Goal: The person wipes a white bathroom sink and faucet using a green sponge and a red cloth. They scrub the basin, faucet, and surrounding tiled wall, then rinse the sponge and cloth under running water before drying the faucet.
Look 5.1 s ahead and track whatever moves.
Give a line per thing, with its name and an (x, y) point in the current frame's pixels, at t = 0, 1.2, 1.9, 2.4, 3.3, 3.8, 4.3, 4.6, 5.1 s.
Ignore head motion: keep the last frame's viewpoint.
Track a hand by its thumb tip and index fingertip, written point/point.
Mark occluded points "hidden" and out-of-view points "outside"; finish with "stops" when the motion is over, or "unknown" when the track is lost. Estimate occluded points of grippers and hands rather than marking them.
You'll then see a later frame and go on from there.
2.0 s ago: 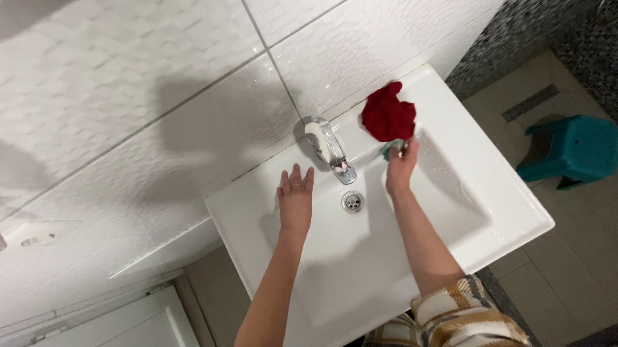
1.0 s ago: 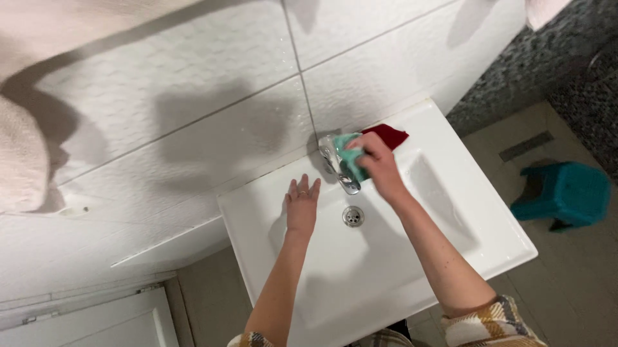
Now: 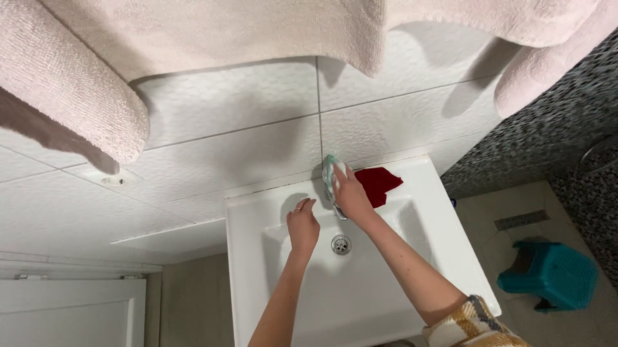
green sponge: (331, 171) hidden hidden hidden hidden (330, 200) (359, 203) (349, 211) (324, 196)
left hand: (309, 213)/(315, 199) (289, 255)/(298, 247) (298, 251)/(305, 244) (288, 251)/(298, 245) (285, 257)/(294, 252) (293, 261)/(302, 256) (312, 258)/(320, 253) (319, 258)/(326, 252) (322, 257)/(329, 250)
right hand: (334, 180)/(333, 163) (324, 163)/(330, 156) (326, 169)/(331, 171) (344, 181)/(340, 172) (327, 197)/(324, 186) (336, 213)/(332, 202) (359, 199)/(359, 196) (346, 211)/(343, 197) (324, 207)/(318, 198)

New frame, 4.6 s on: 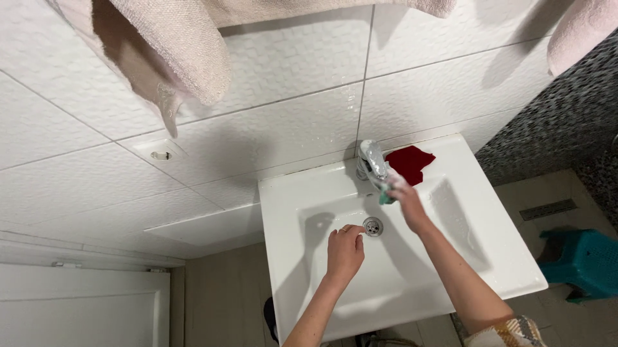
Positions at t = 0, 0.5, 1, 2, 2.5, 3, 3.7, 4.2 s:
green sponge: (388, 190) (363, 175) (374, 177) (378, 181) (381, 159) (368, 163) (352, 167) (369, 172)
left hand: (359, 238)/(366, 232) (363, 237)/(369, 231) (361, 236)/(368, 231) (369, 240)/(374, 235) (376, 205)/(379, 180) (375, 196)/(384, 176) (361, 190)/(372, 173) (326, 210)/(338, 192)
right hand: (386, 190)/(381, 177) (364, 186)/(356, 178) (370, 185)/(374, 187) (377, 159)/(376, 165) (370, 142)/(361, 147) (370, 135)/(362, 138) (395, 157)/(384, 148) (359, 169)/(373, 170)

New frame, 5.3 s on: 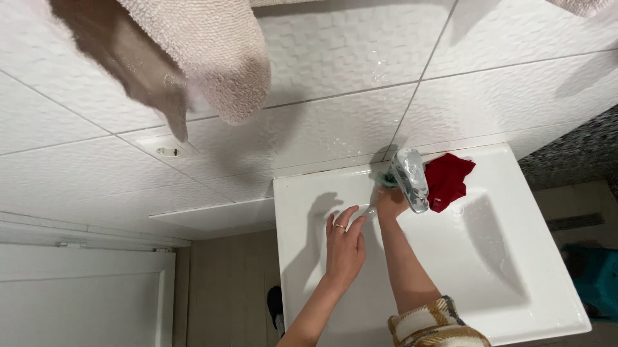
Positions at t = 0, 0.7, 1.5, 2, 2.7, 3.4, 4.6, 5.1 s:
green sponge: (389, 179) (407, 194) (388, 180) (392, 204) (395, 184) (407, 165) (401, 179) (436, 166)
left hand: (356, 233)/(364, 220) (361, 242)/(374, 229) (363, 240)/(375, 228) (381, 229)/(379, 217) (386, 176)/(378, 168) (420, 187)/(423, 154) (408, 185)/(396, 165) (434, 173)/(435, 155)
right hand: (403, 179)/(395, 185) (399, 182)/(414, 178) (384, 185)/(392, 180) (389, 209)/(393, 208) (388, 233)/(405, 205) (429, 218)/(431, 203) (426, 212)/(429, 199) (433, 213)/(433, 200)

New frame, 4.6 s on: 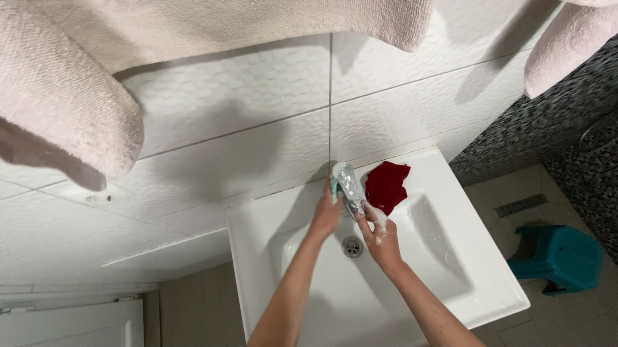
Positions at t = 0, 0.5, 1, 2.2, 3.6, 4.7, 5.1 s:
green sponge: (334, 187) (363, 171) (369, 200) (349, 215) (349, 199) (345, 203) (339, 210)
left hand: (339, 192)/(329, 175) (362, 178)/(361, 161) (368, 206)/(373, 190) (323, 213)/(328, 206) (322, 227)/(327, 221) (321, 232)/(326, 226) (319, 232)/(325, 226)
right hand: (358, 214)/(362, 202) (363, 215)/(364, 202) (368, 217)/(364, 205) (356, 220)/(342, 209) (361, 204)/(354, 187) (353, 185)/(344, 193) (359, 201)/(349, 209)

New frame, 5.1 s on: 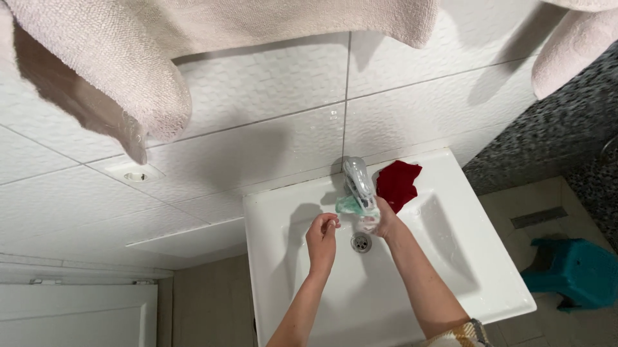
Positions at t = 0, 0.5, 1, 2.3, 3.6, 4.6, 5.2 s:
green sponge: (351, 205) (380, 198) (364, 180) hidden (349, 198) (333, 184) (303, 188)
left hand: (331, 222)/(337, 217) (335, 222)/(340, 217) (344, 218)/(349, 212) (327, 217)/(332, 213) (325, 222)/(331, 218) (313, 226)/(319, 222) (287, 228)/(293, 225)
right hand: (370, 197)/(360, 205) (371, 199)/(371, 192) (352, 200)/(347, 194) (342, 165)/(341, 168) (354, 204)/(353, 201) (326, 200)/(332, 205) (311, 209)/(302, 185)

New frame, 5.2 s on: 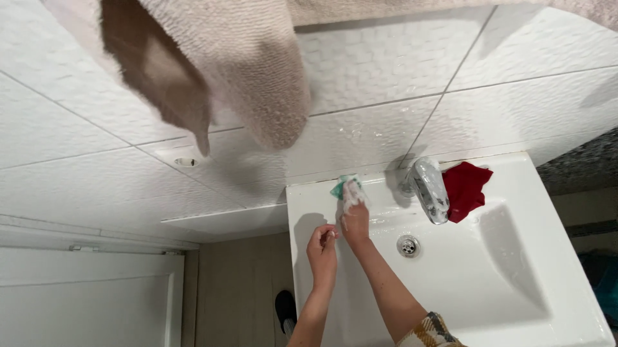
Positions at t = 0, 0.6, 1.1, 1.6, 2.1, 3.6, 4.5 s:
green sponge: (345, 188) (296, 199) (300, 218) (300, 244) (305, 296) (491, 335) (581, 305)
left hand: (329, 233)/(335, 230) (304, 242)/(308, 236) (294, 251)/(297, 243) (286, 272)/(289, 264) (274, 318)/(279, 310) (406, 311)/(413, 304) (480, 248)/(485, 242)
right hand: (350, 211)/(344, 185) (303, 210)/(288, 200) (308, 229)/(292, 223) (307, 255)/(292, 249) (314, 308)/(294, 300) (491, 339)/outside (598, 319)/(592, 304)

